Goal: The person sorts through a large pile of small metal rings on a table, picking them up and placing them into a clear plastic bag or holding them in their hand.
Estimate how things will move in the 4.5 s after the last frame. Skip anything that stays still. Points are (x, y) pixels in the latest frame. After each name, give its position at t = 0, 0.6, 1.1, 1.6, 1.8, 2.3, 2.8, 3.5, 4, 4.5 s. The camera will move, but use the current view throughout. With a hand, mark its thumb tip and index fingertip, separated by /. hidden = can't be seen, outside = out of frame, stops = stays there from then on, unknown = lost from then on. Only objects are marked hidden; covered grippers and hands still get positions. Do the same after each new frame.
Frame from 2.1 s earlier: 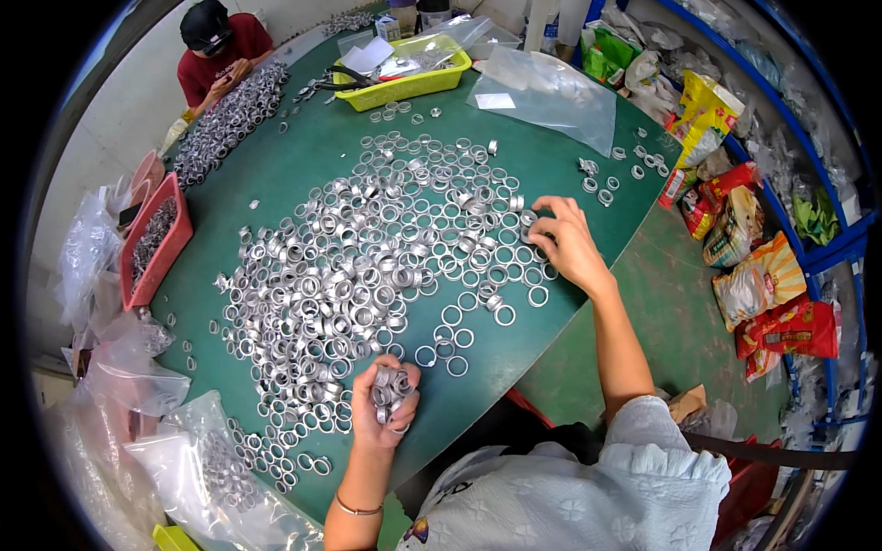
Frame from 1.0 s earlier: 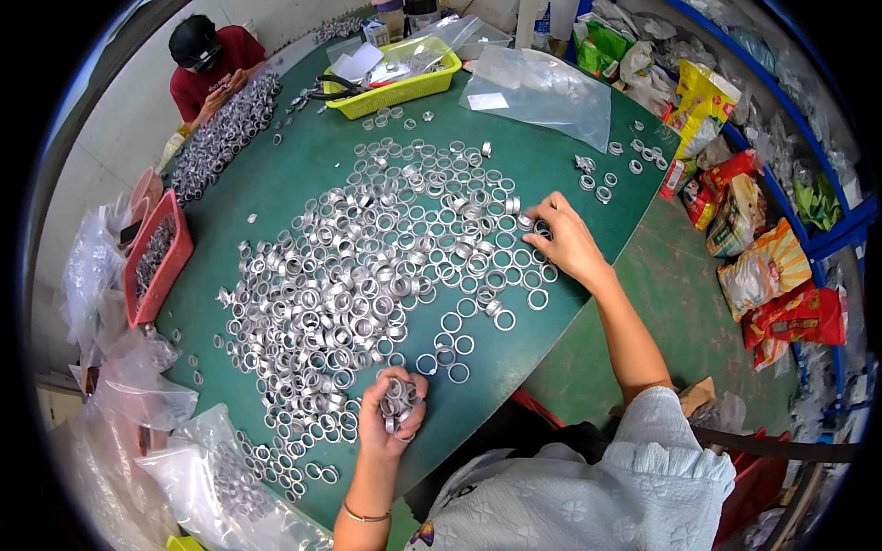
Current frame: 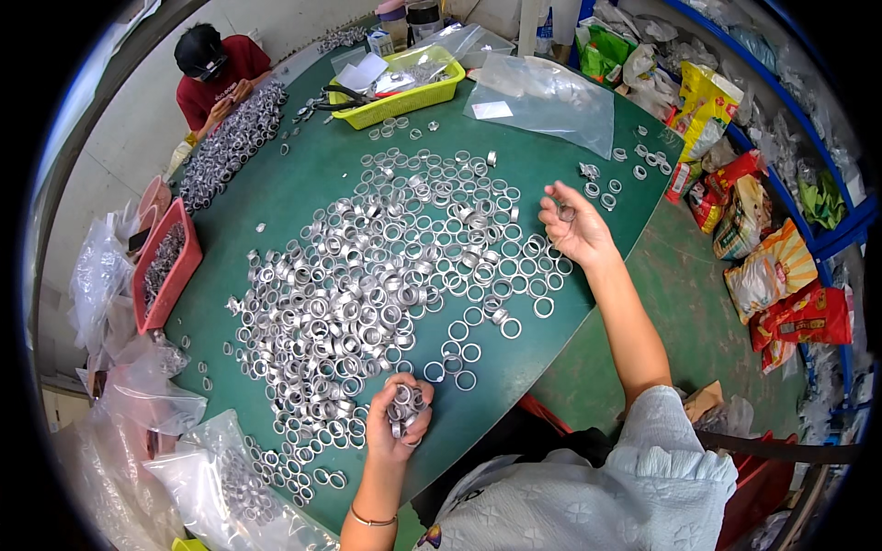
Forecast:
silver metal ring: (566, 214) (557, 216) (577, 230) (595, 232) (561, 239) (563, 232) (565, 223) hidden hidden hidden
silver metal ring: (525, 208) (538, 197) (560, 212) hidden hidden hidden hidden hidden hidden hidden
silver metal ring: hidden hidden hidden (535, 242) (535, 242) (525, 241) (527, 226) hidden hidden hidden
right hand: (558, 186)/(548, 196) (548, 184)/(532, 208) (577, 202)/(546, 218) (567, 227)/(566, 230) (540, 246)/(541, 235) (526, 240)/(520, 236) (539, 223)/(534, 229) (515, 188)/(511, 181) (481, 179)/(484, 175) (439, 178)/(439, 170)

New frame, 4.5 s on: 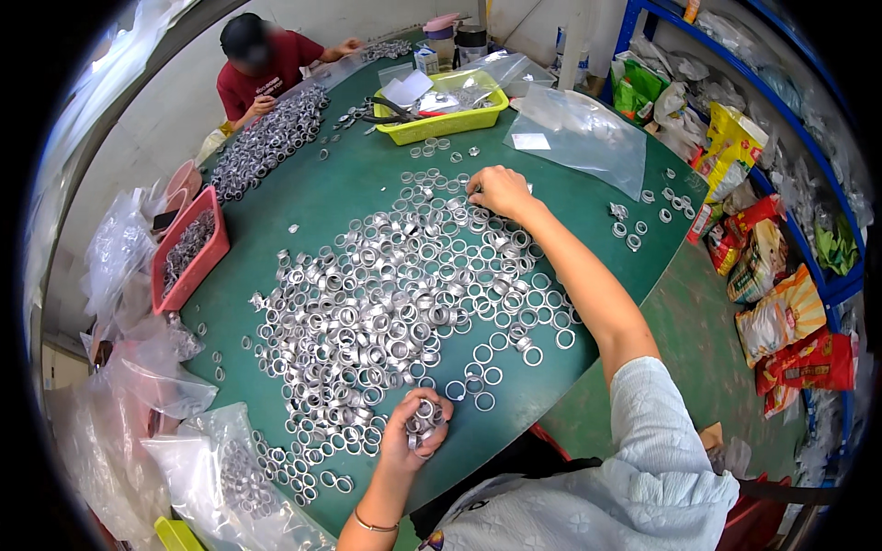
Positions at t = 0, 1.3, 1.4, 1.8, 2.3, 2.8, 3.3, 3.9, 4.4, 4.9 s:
handful of silver metal rings: (423, 420) (431, 446) (431, 448) (435, 449) (440, 449) (444, 449) (416, 467) (398, 523) (407, 522) (406, 521)
silver metal ring: hidden hidden hidden hidden hidden hidden hidden hidden (312, 454) (323, 490)
left hand: (411, 399)/(431, 398) (405, 390)/(422, 375) (393, 401)/(411, 389) (400, 393)/(423, 372) (402, 410)/(419, 382) (405, 449)/(407, 410) (386, 469)/(407, 450) (359, 517)/(369, 521) stops
right hand: (475, 202)/(474, 194) (410, 441)/(404, 424) (412, 441)/(404, 423) (407, 459)/(397, 443) (418, 459)/(396, 443) (414, 469)/(398, 452) (394, 485)/(387, 477) (340, 461)/(328, 461) (313, 446)/(314, 450) (320, 486)/(319, 482)

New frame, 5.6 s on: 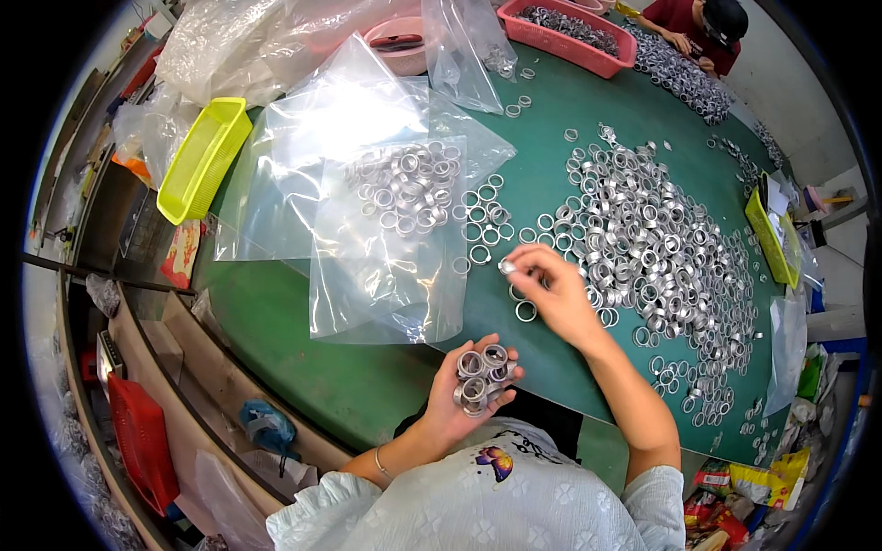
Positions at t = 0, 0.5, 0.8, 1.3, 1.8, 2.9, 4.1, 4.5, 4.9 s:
handful of silver metal rings: (482, 377) (491, 373) (491, 369) (371, 333) (409, 189) hidden hidden hidden hidden
silver metal ring: (507, 267) (542, 337) (525, 359) hidden hidden hidden hidden hidden hidden
left hand: (467, 344)/(495, 334) (476, 338)/(508, 329) (473, 336)/(506, 325) (345, 309)/(360, 289) (346, 221)/(341, 199) (549, 288)/(583, 272) (561, 344)/(570, 326) (545, 344)/(561, 337) (568, 376)/(573, 361)
right hand: (511, 280)/(512, 275) (538, 357)/(538, 324) (526, 372)/(530, 346) (534, 391)/(534, 376) (609, 389)/(617, 377) (653, 345)/(656, 345) (584, 334)/(613, 295) (586, 374)/(600, 342) (563, 331)/(594, 293)

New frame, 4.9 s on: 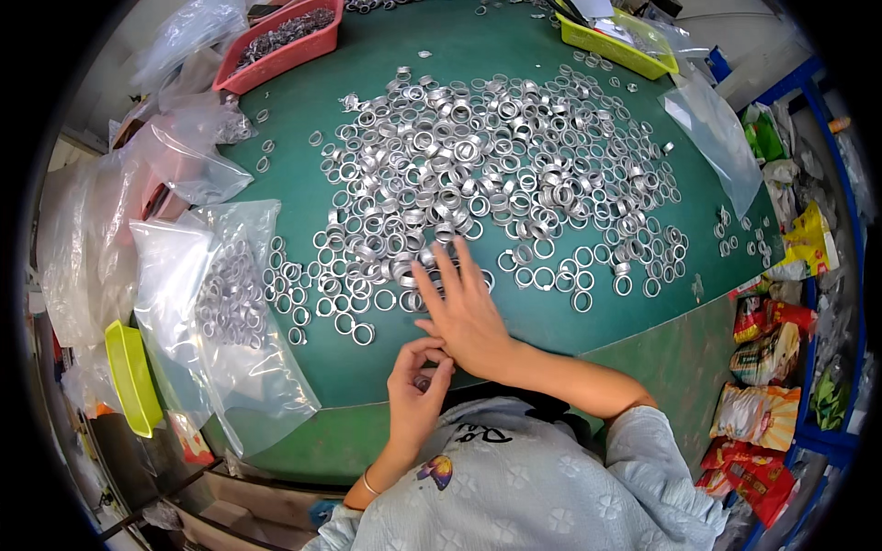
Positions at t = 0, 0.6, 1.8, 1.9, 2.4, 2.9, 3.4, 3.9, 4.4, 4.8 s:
silver metal ring: hidden (569, 269) (522, 357) (498, 351) (456, 349) hidden hidden hidden hidden hidden
silver metal ring: hidden hidden (585, 301) (585, 301) (584, 298) (560, 310) (495, 379) hidden hidden hidden
small bunch of silver metal rings: (422, 382) hidden (473, 367) (470, 362) (424, 365) (452, 377) (479, 388) hidden hidden hidden
left hand: (449, 358)/(444, 343) (456, 354)/(453, 329) (512, 359)/(512, 335) (503, 351)/(512, 343) (455, 342)/(459, 342) (403, 348)/(404, 328) (492, 356)/(514, 354) (510, 369)/(530, 337) (520, 359)/(540, 335) (556, 346)/(579, 331)
right hand: (423, 318)/(417, 267) (570, 292)/(579, 270) (532, 364)/(518, 350) (529, 365)/(519, 350) (585, 296)/(586, 282) (561, 319)/(562, 318) (578, 318)/(592, 299) (622, 274)/(662, 253) (525, 302)/(543, 248) (637, 263)/(646, 240)

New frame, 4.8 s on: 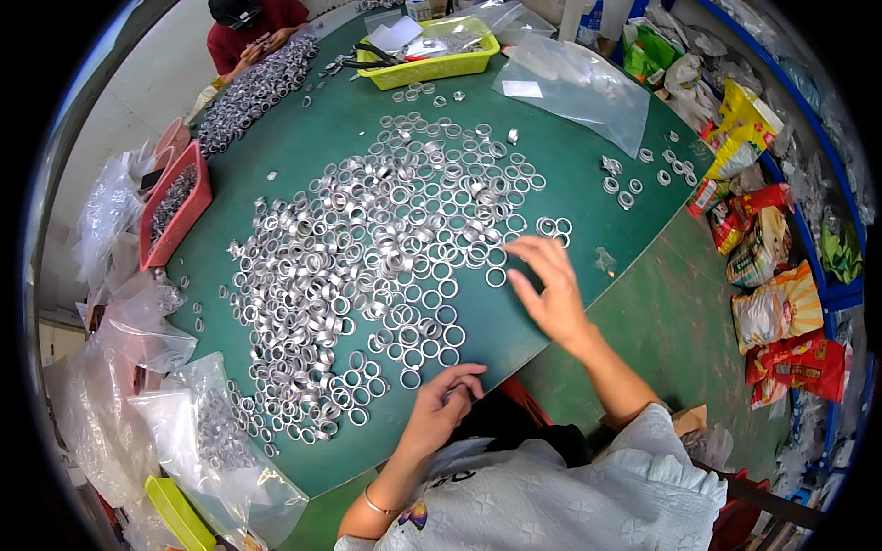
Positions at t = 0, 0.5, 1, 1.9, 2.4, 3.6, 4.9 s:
small bunch of silver metal rings: hidden hidden hidden (413, 330) (422, 340) (432, 333) (433, 353)
silver metal ring: hidden hidden hidden (432, 303) (429, 329) hidden hidden
left hand: (465, 391)/(483, 368) (473, 319)/(487, 311) (454, 320)/(468, 305) (444, 322)/(423, 279) (411, 317)/(442, 327) (453, 327)/(460, 310) (438, 317)/(458, 315)
right hand: (512, 279)/(508, 254) (487, 267)/(488, 256) (457, 228)/(455, 218) (426, 272)/(426, 299) (427, 279)/(399, 247) (415, 232)/(398, 226) (409, 257)/(405, 248)

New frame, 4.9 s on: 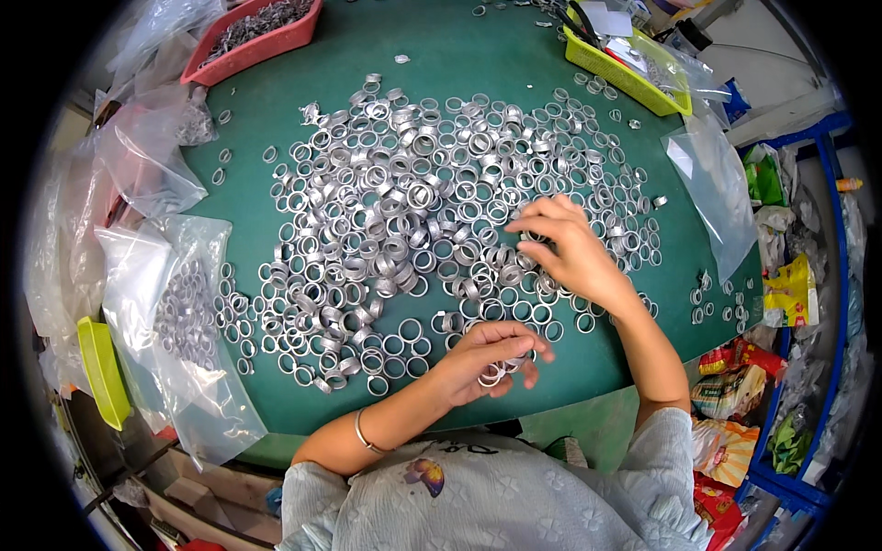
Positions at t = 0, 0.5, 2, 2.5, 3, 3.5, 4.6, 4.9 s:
small bunch of silver metal rings: (500, 369) (498, 353) (492, 349) (499, 355) (509, 364) (511, 369) (508, 373) (508, 355)
silver metal ring: (513, 238) (527, 293) hidden hidden hidden hidden hidden hidden
silver metal ring: hidden hidden (556, 278) (516, 336) hidden hidden hidden hidden
silver metal ring: hidden hidden hidden hidden (567, 270) (548, 287) hidden hidden
silver metal ring: hidden hidden hidden hidden hidden hidden (461, 236) (496, 239)
left hand: (528, 339)/(542, 345) (508, 319)/(536, 306) (519, 332)/(532, 320) (533, 350)/(544, 325) (540, 357)/(554, 345) (521, 322)/(541, 350) (542, 352)/(555, 355) (504, 305)/(544, 324)
right hand: (522, 255)/(522, 243) (539, 301)/(542, 285) (553, 277)/(543, 279) (552, 315)/(551, 326) (569, 284)/(571, 276) (550, 305)/(551, 278) (477, 242)/(472, 229) (505, 261)/(508, 247)

